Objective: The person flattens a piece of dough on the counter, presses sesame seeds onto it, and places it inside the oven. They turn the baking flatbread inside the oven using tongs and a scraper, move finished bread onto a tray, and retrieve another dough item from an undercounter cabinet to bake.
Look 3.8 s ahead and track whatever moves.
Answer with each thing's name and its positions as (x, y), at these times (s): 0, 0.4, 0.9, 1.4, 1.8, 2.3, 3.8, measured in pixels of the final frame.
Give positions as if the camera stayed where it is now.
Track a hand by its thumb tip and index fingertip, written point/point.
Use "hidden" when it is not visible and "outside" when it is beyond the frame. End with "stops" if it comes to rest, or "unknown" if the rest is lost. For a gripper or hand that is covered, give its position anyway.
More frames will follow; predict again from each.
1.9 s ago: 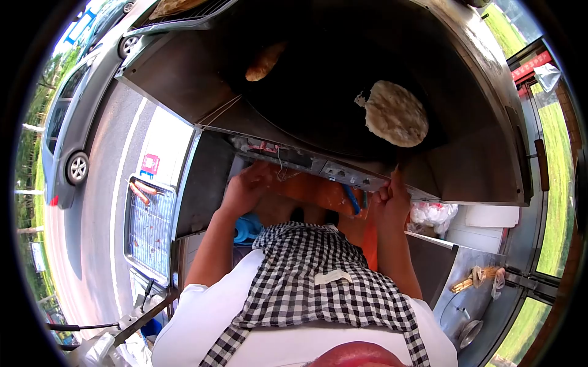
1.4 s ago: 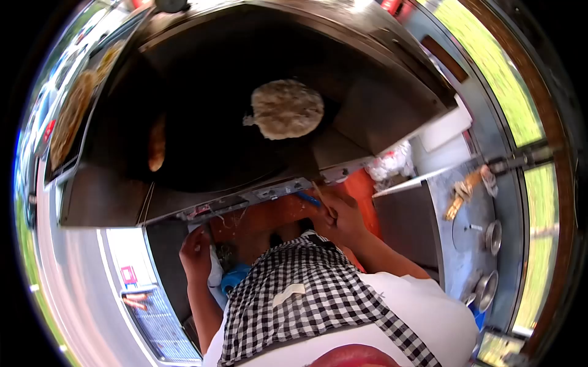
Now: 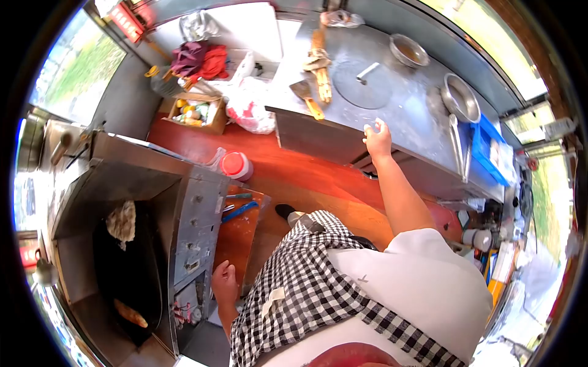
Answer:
long metal tongs: (460, 149) (459, 149) (440, 160) (405, 178) (357, 201) (198, 329) outside
golden-brown bread roll: (130, 314) (130, 314) (130, 314) (130, 314) (130, 314) (130, 314) outside
left hand: (233, 268)/(228, 264) (262, 288)/(264, 289) (308, 279)/(309, 284) (315, 291)/(316, 292) (297, 316)/(300, 316) (317, 324)/(320, 323) (349, 330)/(351, 327)
right hand: (367, 126)/(377, 121) (444, 165)/(456, 167) (403, 140)/(412, 132) (350, 169)/(349, 156) (324, 219)/(321, 208) (238, 285)/(245, 281) outside

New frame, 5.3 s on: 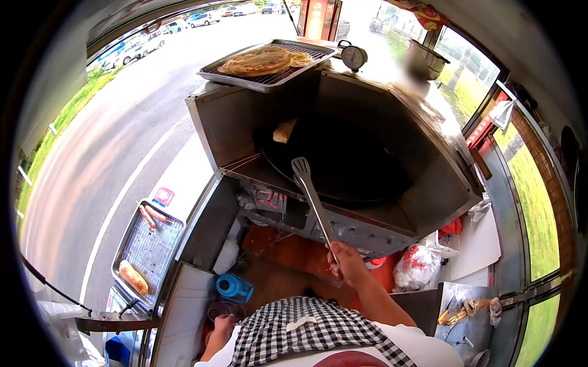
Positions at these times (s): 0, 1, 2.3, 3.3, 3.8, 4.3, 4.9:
long metal tongs: (318, 211) (316, 197) (317, 187) (158, 276) (172, 293) (201, 275) (179, 281)
pale golden bread roll: (284, 131) (284, 131) (301, 156) (141, 258) stops
left hand: (233, 314)/(234, 316) (242, 326)/(242, 328) (240, 327)/(241, 329) outside outside (215, 345)/(218, 347) (223, 358)/(227, 361)
right hand: (333, 243)/(328, 251) (326, 211)/(322, 220) (326, 202)/(321, 209) (174, 282)/(178, 288) (193, 300)/(199, 305) (224, 292)/(225, 293) (205, 293)/(207, 295)

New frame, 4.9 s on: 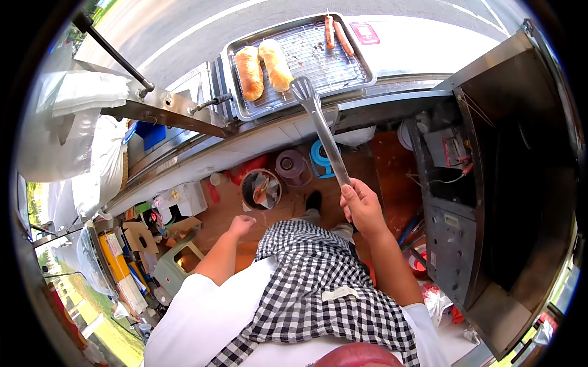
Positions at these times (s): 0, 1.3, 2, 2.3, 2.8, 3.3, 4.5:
long metal tongs: (326, 139) (505, 208) (473, 183) (463, 178) (465, 183) hidden (436, 205)
left hand: (256, 220)/(255, 224) (304, 219)/(300, 222) (289, 237)/(289, 241) (285, 242)/(284, 244) (282, 238)/(281, 240) (292, 226)/(290, 230) (293, 218)/(291, 221)
right hand: (346, 187)/(339, 184) (496, 240)/(484, 231) (473, 222)/(456, 214) (467, 218)/(451, 210) (463, 225)/(447, 214) (470, 246)/(460, 237) (433, 252)/(425, 247)

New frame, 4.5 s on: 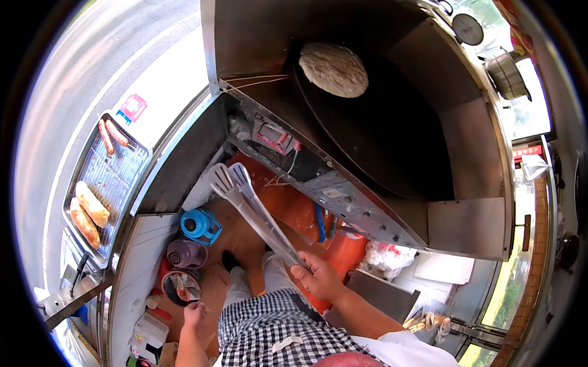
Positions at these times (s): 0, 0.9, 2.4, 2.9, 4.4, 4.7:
long metal tongs: (262, 222) (244, 244) (183, 235) (131, 250) (393, 362) outside
left hand: (201, 303)/(203, 305) (212, 312)/(214, 315) (183, 311)/(186, 311) (180, 332)/(184, 332) (262, 295)/(260, 292) (258, 296)/(255, 295)
right hand: (294, 269)/(290, 264) (269, 267)/(272, 264) (217, 292)/(216, 282) (152, 284)/(158, 284) outside outside

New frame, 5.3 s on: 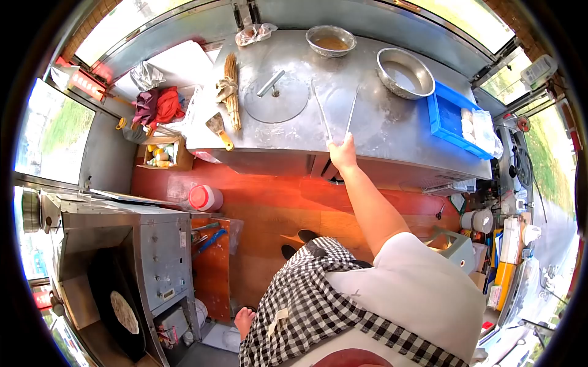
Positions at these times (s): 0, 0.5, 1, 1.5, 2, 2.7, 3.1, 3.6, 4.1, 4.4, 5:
steel cabinet door: (381, 174) (381, 174) (372, 184) (386, 190) (416, 216) (416, 230) (410, 235) (410, 232) (411, 230) (412, 229) (413, 226)
left hand: (246, 307)/(248, 314) (244, 306)/(246, 305) (247, 323)/(249, 322) (236, 302)/(237, 303) (283, 228)/(280, 230) (369, 164)/(367, 159) (384, 143)/(381, 135) (383, 137)/(383, 128) (381, 135)/(376, 126) (384, 140)/(379, 129) (387, 142)/(386, 136)
right hand: (329, 141)/(350, 132) (348, 164)/(353, 163) (336, 161)/(348, 159) (343, 208)/(361, 201) (403, 261)/(417, 261) (421, 265)/(434, 262) (418, 275)/(432, 272) (418, 280)/(433, 277) (421, 282)/(436, 281) (422, 281)/(436, 280) (419, 276)/(434, 274)

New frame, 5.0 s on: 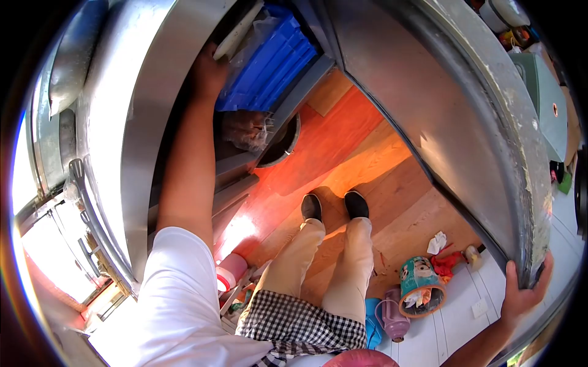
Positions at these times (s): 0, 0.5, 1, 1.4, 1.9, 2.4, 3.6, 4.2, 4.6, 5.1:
clear plastic sheet: (250, 46) (243, 35) (248, 30) (253, 26) (267, 22) (264, 27) (241, 42) (236, 46) (246, 32) hidden
left hand: (228, 55)/(216, 52) (241, 57)/(236, 60) (256, 45)/(250, 50) (253, 37)/(249, 36) (272, 15)/(266, 11) (260, 11)/(257, 6) (228, 31)/(229, 29) (201, 52)/(194, 50) (237, 54)/(238, 47) (264, 21)/(259, 14)

